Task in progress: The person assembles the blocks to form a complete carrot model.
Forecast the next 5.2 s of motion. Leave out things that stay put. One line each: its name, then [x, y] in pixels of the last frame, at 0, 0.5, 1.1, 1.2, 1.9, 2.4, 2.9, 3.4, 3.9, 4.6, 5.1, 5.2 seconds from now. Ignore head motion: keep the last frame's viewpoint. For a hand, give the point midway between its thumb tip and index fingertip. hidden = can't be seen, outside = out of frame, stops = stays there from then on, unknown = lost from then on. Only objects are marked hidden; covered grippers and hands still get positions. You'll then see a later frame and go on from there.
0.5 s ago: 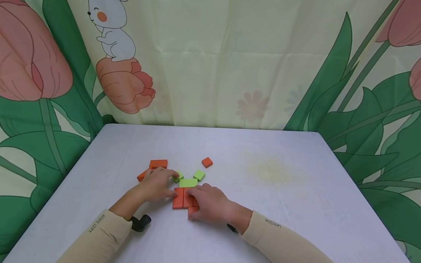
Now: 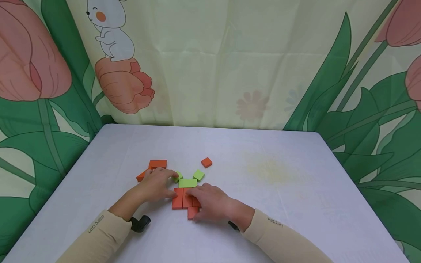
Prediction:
small red square block: [207, 162] [207, 162] [207, 162] [206, 162] [204, 164] [203, 164] [203, 165] [198, 171] [187, 196] [182, 211] stops
right hand: [190, 208] [191, 202] [206, 167] [207, 165] [208, 164] [206, 162] [206, 164] [203, 171] [192, 196] [187, 212] stops

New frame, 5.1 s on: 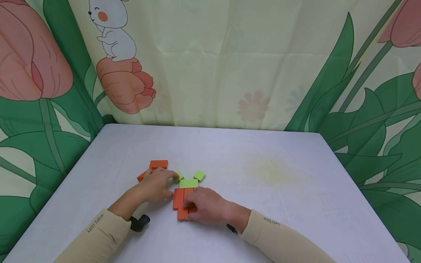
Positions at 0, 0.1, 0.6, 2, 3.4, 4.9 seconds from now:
left hand: [178, 189] [178, 189] [179, 189] [183, 201] [179, 191] [163, 167]
right hand: [188, 216] [189, 216] [193, 211] [196, 208] [200, 199] [197, 199]

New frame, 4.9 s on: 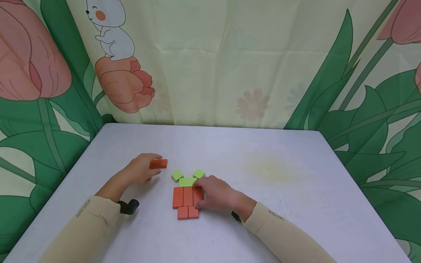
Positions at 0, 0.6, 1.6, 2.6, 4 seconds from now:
red rectangular block: [159, 164] [159, 163] [160, 164] [172, 185] [187, 223]
left hand: [162, 166] [161, 163] [162, 164] [174, 189] [190, 226]

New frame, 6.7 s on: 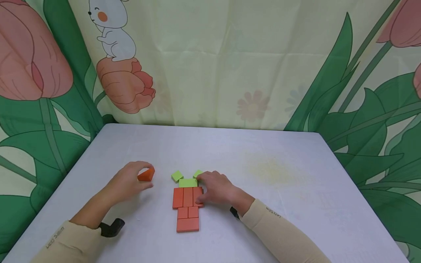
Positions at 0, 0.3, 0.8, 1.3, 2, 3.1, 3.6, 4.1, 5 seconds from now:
red triangular block: [147, 175] [147, 175] [147, 174] [150, 176] [172, 211] [187, 235] stops
left hand: [154, 177] [150, 177] [150, 176] [152, 179] [173, 214] [189, 241] [191, 240] [191, 239] [181, 213]

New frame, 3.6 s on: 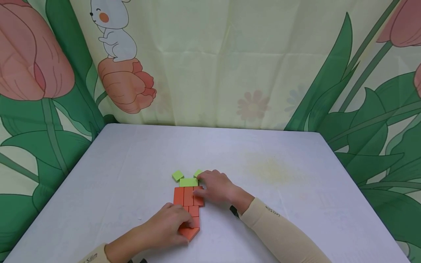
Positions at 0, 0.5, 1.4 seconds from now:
left hand: [192, 239] [192, 237] [182, 212]

